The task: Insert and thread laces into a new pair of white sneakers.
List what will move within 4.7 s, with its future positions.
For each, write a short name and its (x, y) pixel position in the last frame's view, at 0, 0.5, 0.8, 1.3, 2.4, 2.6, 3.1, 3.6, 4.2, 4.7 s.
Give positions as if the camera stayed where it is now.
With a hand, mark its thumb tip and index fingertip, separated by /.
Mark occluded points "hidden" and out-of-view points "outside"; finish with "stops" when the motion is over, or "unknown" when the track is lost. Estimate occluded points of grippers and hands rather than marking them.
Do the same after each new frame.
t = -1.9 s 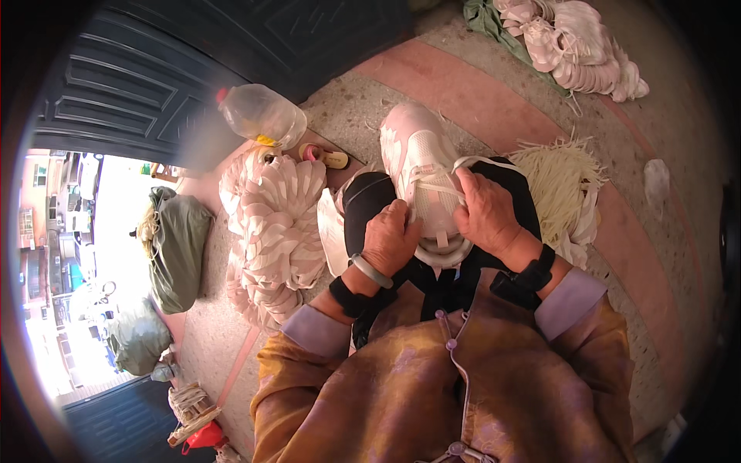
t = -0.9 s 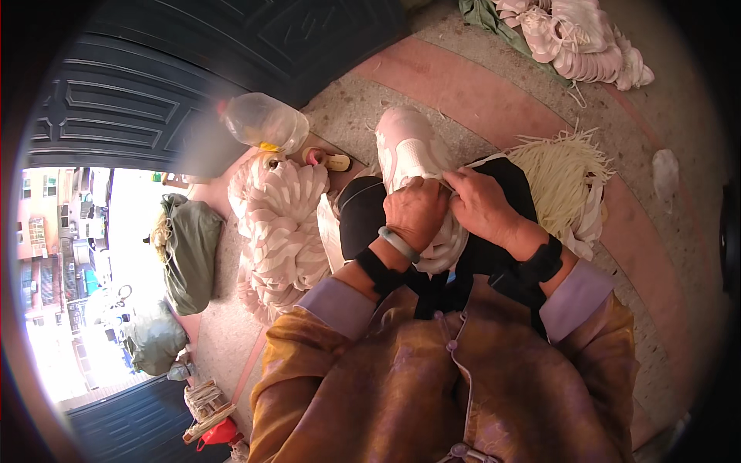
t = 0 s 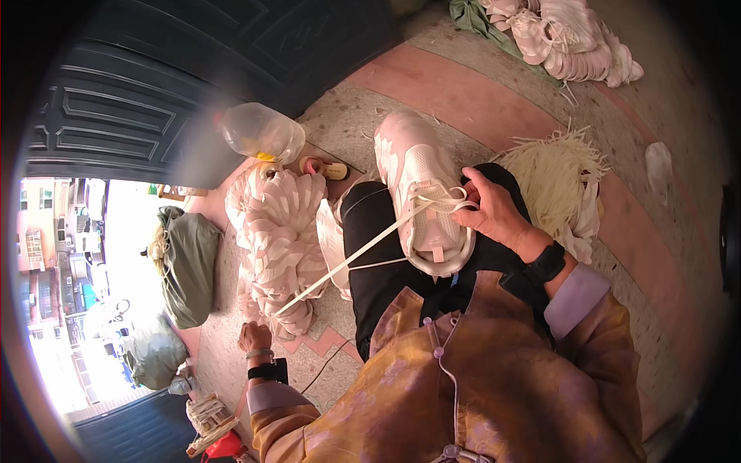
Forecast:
left hand: (262, 323)/(258, 324) (377, 220)/(378, 212) (404, 212)/(409, 195) (409, 217)/(417, 194) (407, 226)/(394, 238) (364, 246)/(355, 256) (356, 244)/(350, 248) (340, 247)/(340, 249) (238, 288)/(240, 285) (332, 281)/(334, 288)
right hand: (459, 211)/(464, 170) (444, 205)/(441, 192) (439, 195)/(440, 189) (448, 194)/(464, 198) (443, 188)/(452, 182) (446, 187)/(455, 181) (471, 213)/(475, 208) (493, 220)/(500, 213) (628, 221)/(627, 213) (552, 223)/(551, 236)

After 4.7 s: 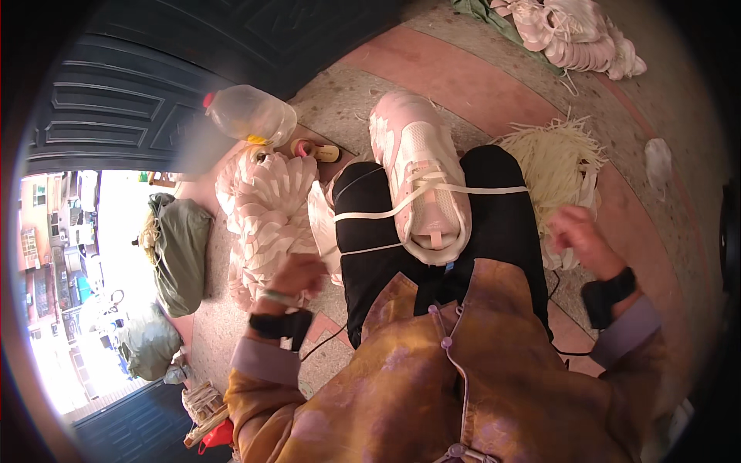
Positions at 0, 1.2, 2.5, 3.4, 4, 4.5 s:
white flat shoelace: (430, 185) (429, 182) (424, 171) (424, 173) (426, 175) (443, 180)
left hand: (324, 266)/(326, 273) (398, 198)/(401, 209) (401, 186)/(393, 195) (423, 220)/(409, 183) (406, 211)/(408, 186) (412, 212)/(412, 186)
right hand: (553, 213)/(551, 226) (461, 178)/(461, 182) (433, 196)/(430, 183) (429, 200)/(427, 195) (436, 206)/(440, 209) (566, 260)/(571, 263)

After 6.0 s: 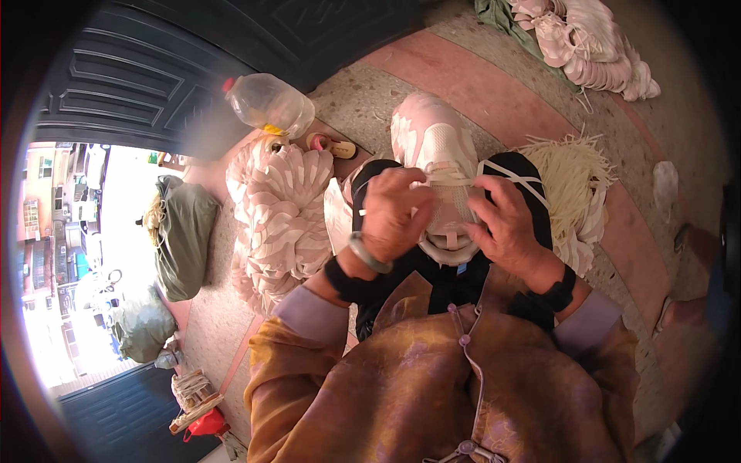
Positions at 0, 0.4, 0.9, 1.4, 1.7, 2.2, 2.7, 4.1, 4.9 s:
left hand: (424, 203)/(426, 195) (429, 211)/(431, 202) (423, 211)/(427, 201) (434, 215)/(438, 208) (434, 213)/(437, 205) (435, 207)/(437, 199) (439, 197)/(436, 185) outside outside
right hand: (474, 224)/(473, 203) (470, 206)/(464, 190) (468, 205)/(461, 190) (468, 208)/(461, 192) (466, 211)/(462, 195) (464, 204)/(460, 192) (464, 200)/(457, 188) (571, 185)/(574, 185) (532, 188)/(536, 183)

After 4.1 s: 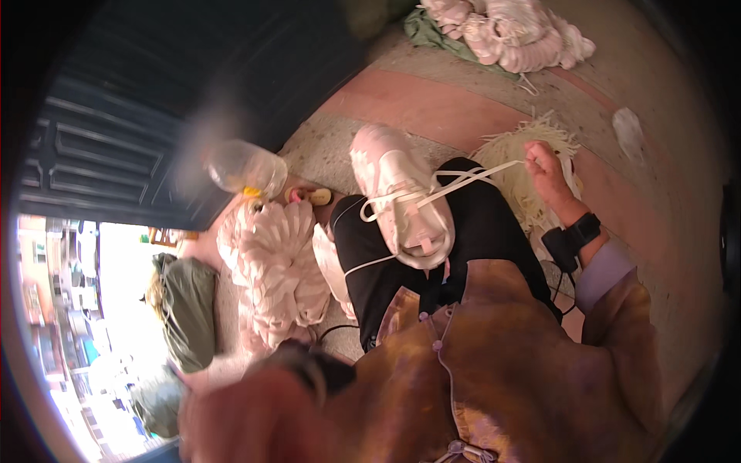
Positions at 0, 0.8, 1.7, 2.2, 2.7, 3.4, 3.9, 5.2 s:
left hand: outside outside (356, 387)/(388, 356) (327, 322)/(355, 286) (344, 203)/(341, 198) (367, 208)/(366, 206) (358, 198)/(367, 205) (392, 217)/(377, 204)
right hand: (527, 161)/(529, 160) (492, 177)/(494, 170) (499, 181)/(501, 176) (502, 180)/(503, 179) (482, 184)/(482, 177) (455, 203)/(447, 188) (474, 191)/(480, 194) (435, 216)/(438, 189)

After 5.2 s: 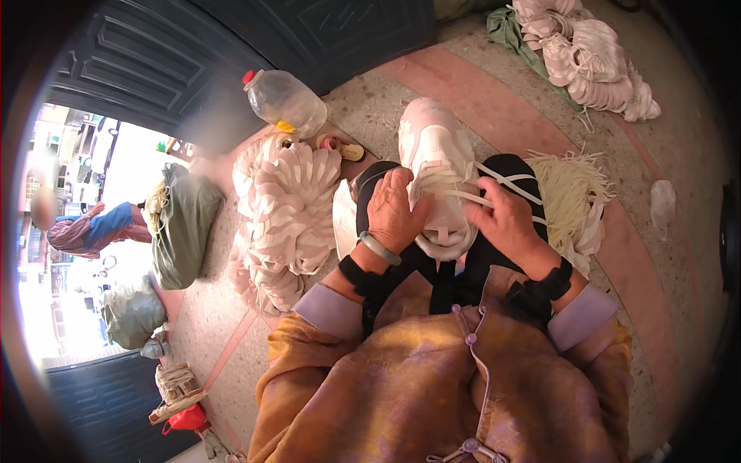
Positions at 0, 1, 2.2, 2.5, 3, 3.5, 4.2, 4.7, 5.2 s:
white flat shoelace: (446, 188) (470, 181) (444, 184) (446, 184) (447, 186) (434, 188) (457, 186) (449, 185) (468, 185)
left hand: (422, 196)/(410, 178) (460, 194)/(450, 196) (260, 263)/(260, 262) (340, 229)/(336, 220) (395, 219)/(396, 219) (399, 221)/(407, 220) (420, 212)/(424, 207) (487, 223)/(492, 212) (453, 132)/(461, 116)
right hand: (465, 210)/(477, 184) (470, 204)/(476, 179) (473, 199)/(479, 173) (469, 202)/(478, 176) (468, 203)/(479, 181) (445, 180)/(447, 165) (676, 115)/(657, 88) unknown

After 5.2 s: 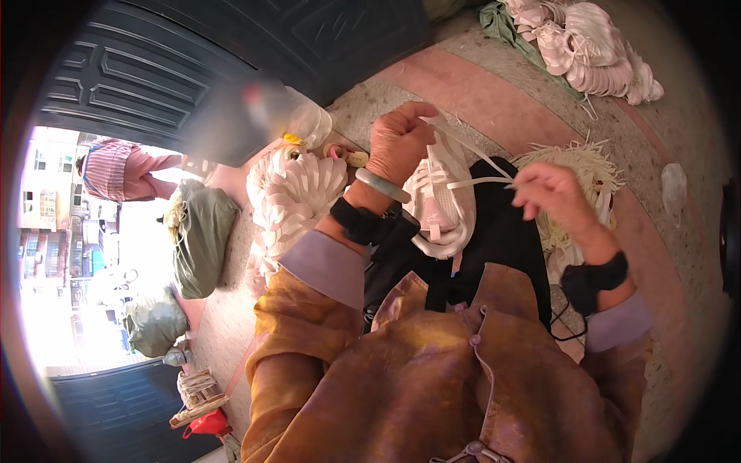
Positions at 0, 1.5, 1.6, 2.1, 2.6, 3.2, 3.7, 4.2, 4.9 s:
white flat shoelace: (452, 183) (434, 175) (434, 178) (435, 179) (432, 185) (440, 185) (438, 184) stops
left hand: (432, 132)/(440, 116) (417, 132)/(415, 111) (420, 130)/(418, 109) (423, 128)/(423, 107) (515, 272)/(531, 264) (517, 274)/(525, 258) (404, 207)/(407, 202) (420, 210)/(424, 198) (422, 211)/(424, 200)
right hand: (525, 186)/(519, 184) (448, 190)/(448, 190) (450, 189)/(448, 190) (452, 188)/(449, 192) (485, 150)/(485, 155) (555, 106)/(551, 108) (478, 177)/(481, 176) (448, 206)/(453, 201) (452, 198)/(457, 196)

